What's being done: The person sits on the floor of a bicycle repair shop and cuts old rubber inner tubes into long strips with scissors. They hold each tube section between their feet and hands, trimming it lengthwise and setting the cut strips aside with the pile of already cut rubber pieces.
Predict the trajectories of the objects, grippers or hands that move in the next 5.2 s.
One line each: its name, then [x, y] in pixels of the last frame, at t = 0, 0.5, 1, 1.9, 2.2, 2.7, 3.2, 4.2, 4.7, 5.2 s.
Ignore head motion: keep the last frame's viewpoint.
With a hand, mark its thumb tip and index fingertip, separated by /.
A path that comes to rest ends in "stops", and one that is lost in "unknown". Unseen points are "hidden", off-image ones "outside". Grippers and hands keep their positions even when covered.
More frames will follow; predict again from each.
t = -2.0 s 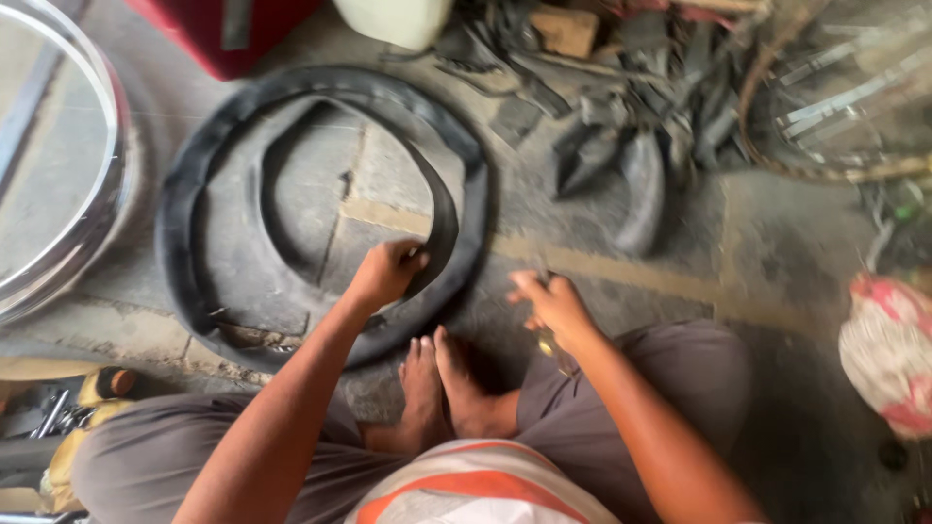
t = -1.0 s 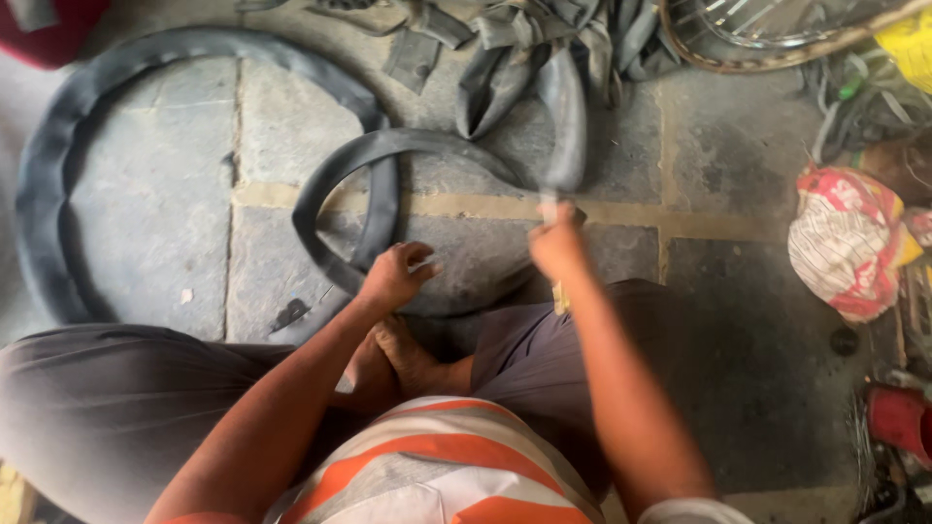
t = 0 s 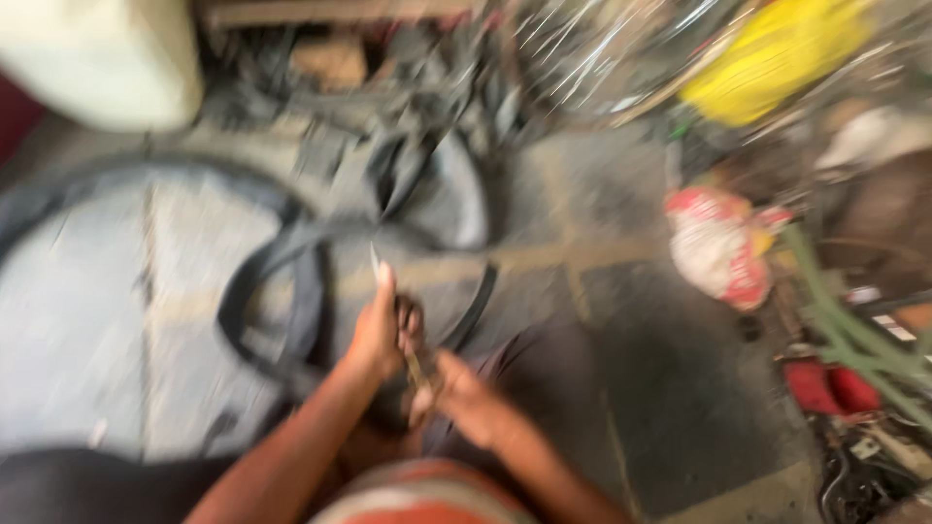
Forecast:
scissors with brass handles: [403, 332] [446, 366] [492, 403] [412, 382] [411, 387] [411, 397] [407, 389] [440, 306] [408, 381] [414, 380]
long grey rubber inner tube: [313, 237] [313, 237] [344, 247] [328, 258] [324, 261] [322, 264] [326, 258] [327, 261] [321, 261] [300, 268]
left hand: [378, 272]/[392, 322] [425, 284]/[426, 304] [396, 321]/[394, 323] [384, 365]/[388, 344] [382, 368]/[387, 347] [375, 363]/[381, 348] [384, 363]/[387, 355] [391, 357]/[396, 355] [373, 340]/[371, 333] [384, 348]/[380, 336]

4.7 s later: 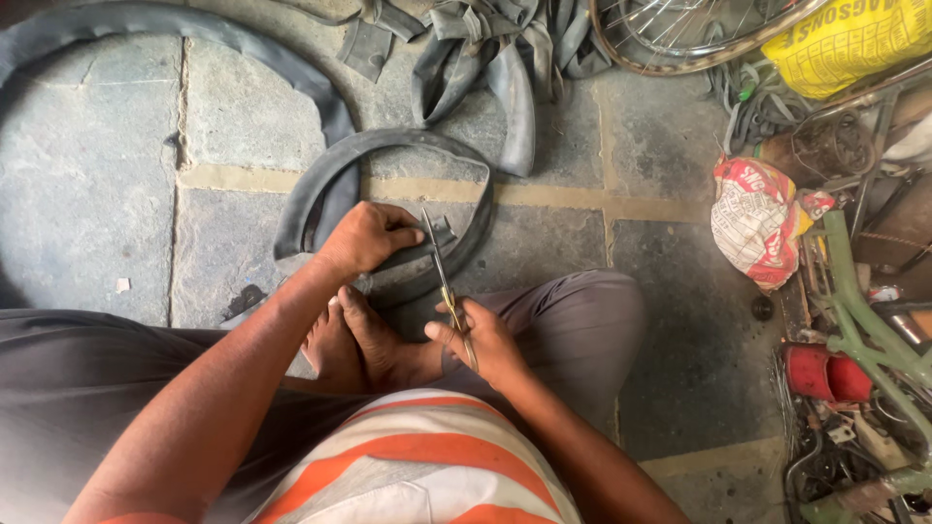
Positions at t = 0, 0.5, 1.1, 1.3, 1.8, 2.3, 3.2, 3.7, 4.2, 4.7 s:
scissors with brass handles: [444, 284] [450, 283] [446, 297] [444, 297] [437, 291] [430, 290] [477, 221] [464, 199] [457, 228] [381, 172]
long grey rubber inner tube: [379, 138] [357, 144] [354, 144] [355, 143] [357, 141] [362, 141] [326, 137] [306, 127] [296, 114] [342, 172]
left hand: [417, 236]/[414, 230] [426, 246]/[422, 235] [416, 243]/[415, 241] [417, 243]/[419, 244] [414, 254]/[415, 252] [407, 261]/[407, 258] [264, 278]/[221, 268] [216, 179]/[182, 176] [253, 206]/[233, 207] [328, 214]/[314, 213]
right hand: [430, 332]/[441, 314] [431, 323]/[442, 315] [437, 337]/[450, 331] [433, 335]/[447, 323] [430, 330]/[442, 326] [427, 324]/[439, 324] [458, 246]/[482, 238] [463, 245]/[463, 232] [457, 278]/[448, 249] [364, 226]/[356, 191]

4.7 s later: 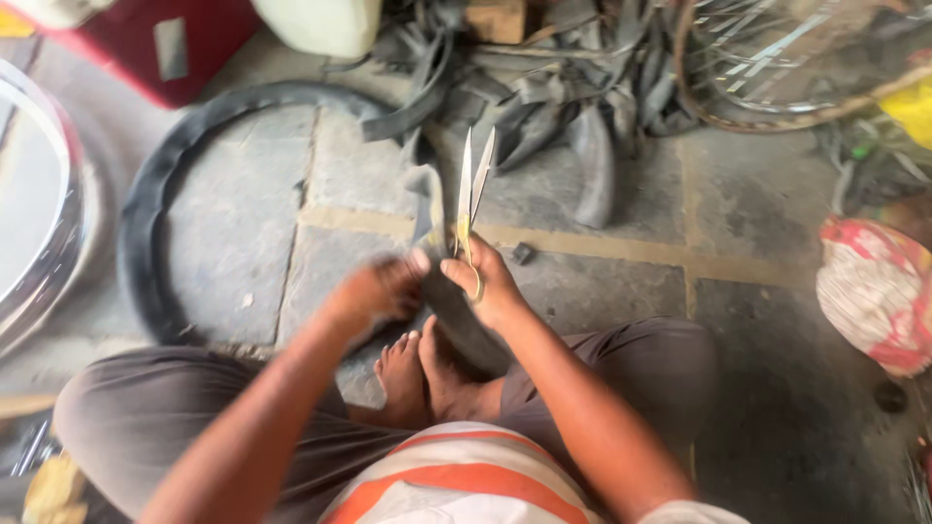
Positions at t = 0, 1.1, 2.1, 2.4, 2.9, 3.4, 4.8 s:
scissors with brass handles: [465, 221] [418, 262] [402, 231] [376, 255] [402, 299] [430, 380] [426, 360]
long grey rubber inner tube: [431, 218] [385, 218] [322, 201] [326, 180] [310, 196] [318, 233] [348, 237]
left hand: [416, 254]/[404, 253] [361, 285]/[360, 270] [275, 85]/[256, 36] [323, 258]/[352, 292] [364, 307]/[366, 301] [369, 315]/[366, 305] [396, 327]/[402, 321]
right hand: [446, 267]/[442, 236] [400, 316]/[403, 289] [385, 280]/[389, 255] [361, 295]/[365, 275] [393, 336]/[400, 322] [435, 407]/[433, 402] [435, 378]/[431, 395]

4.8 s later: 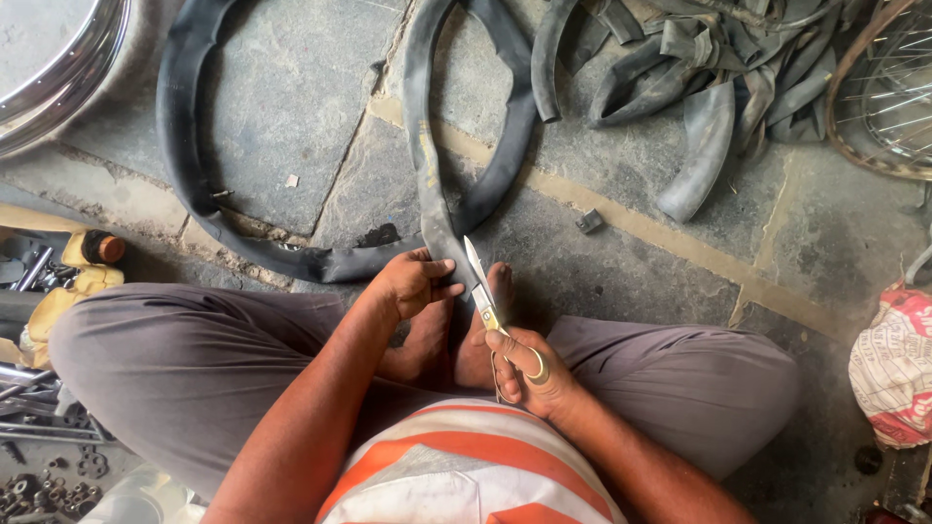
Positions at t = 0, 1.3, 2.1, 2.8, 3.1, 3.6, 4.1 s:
scissors with brass handles: [486, 310] [486, 293] [482, 288] [486, 280] stops
long grey rubber inner tube: [424, 146] [438, 146] [448, 146] [464, 141] [463, 143] [472, 148] [476, 140]
left hand: [449, 261]/[456, 256] [459, 279]/[465, 278] [447, 232]/[449, 242] [456, 253]/[459, 267] [455, 256]/[459, 269] [455, 271]/[451, 268] [447, 182]/[458, 219]
right hand: [496, 332]/[480, 345] [480, 317]/[479, 331] [487, 305]/[468, 323] [487, 292]/[478, 313] stops

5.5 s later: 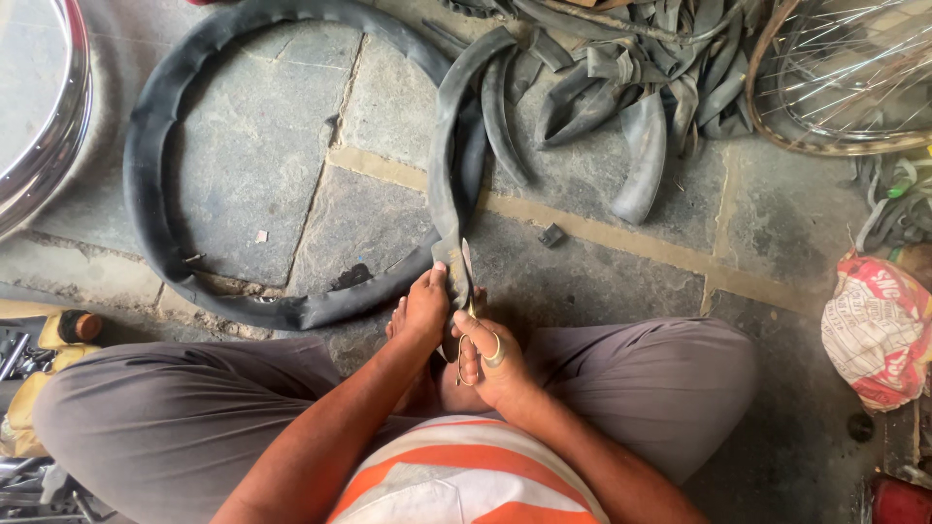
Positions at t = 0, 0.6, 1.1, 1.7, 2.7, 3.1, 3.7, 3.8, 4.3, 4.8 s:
scissors with brass handles: [470, 303] [468, 296] [471, 297] [501, 289] [487, 294] [487, 286] [483, 286] [480, 289] [476, 289] [496, 284]
long grey rubber inner tube: [441, 182] [444, 189] [454, 189] [459, 190] [458, 202] [459, 214] [462, 212] [461, 218] [464, 196] [464, 210]
left hand: [439, 263]/[449, 271] [439, 282]/[441, 286] [443, 198]/[456, 242] [470, 205]/[465, 216] [447, 237]/[453, 247] [454, 262]/[455, 265] [455, 287]/[441, 281] [455, 289]/[439, 282] [450, 200]/[451, 236] [451, 222]/[462, 236]
right hand: [464, 315]/[459, 334] [460, 311]/[470, 331] [462, 321]/[472, 343] [494, 316]/[505, 337] [482, 311]/[490, 332] [486, 294]/[485, 320] [474, 298]/[483, 321] [472, 303]/[479, 325] [474, 311]/[469, 328] [496, 301]/[481, 320]

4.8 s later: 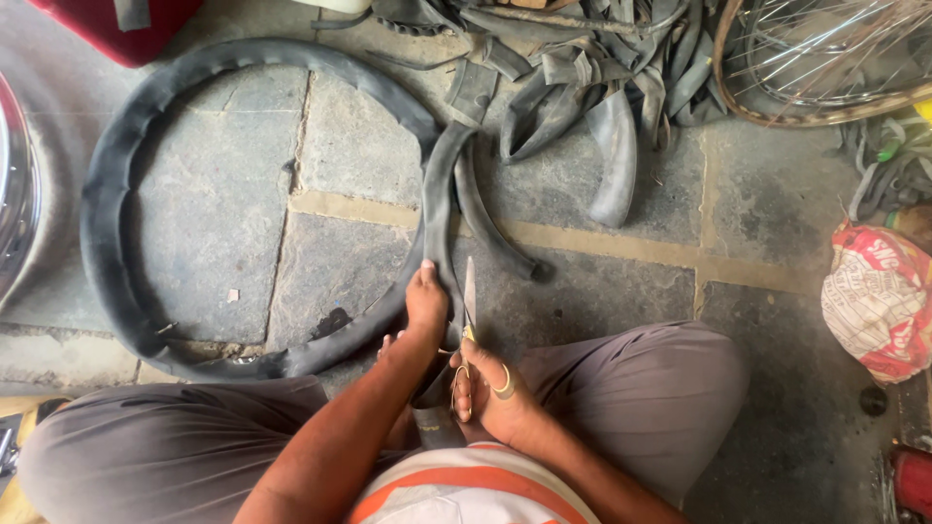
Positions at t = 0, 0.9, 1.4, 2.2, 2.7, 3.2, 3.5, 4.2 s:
scissors with brass handles: [467, 327] [460, 328] [388, 132] [387, 336] [397, 317] [395, 328] [389, 288] [399, 283]
long grey rubber inner tube: [435, 240] [431, 253] [342, 39] [342, 240] [335, 223] [331, 226] [344, 222] [364, 214]
left hand: [422, 256]/[437, 266] [424, 283]/[439, 288] [302, 35]/[346, 40] [340, 255]/[368, 280] [356, 246]/[372, 258] [351, 254]/[371, 263] [357, 251]/[375, 262] [374, 276]/[391, 278]
right hand: [469, 346]/[457, 366] [457, 344]/[456, 363] [385, 195]/[384, 217] [389, 354]/[396, 375] [397, 337]/[398, 357] [390, 346]/[400, 361] [385, 298]/[399, 321] [389, 292]/[402, 305]

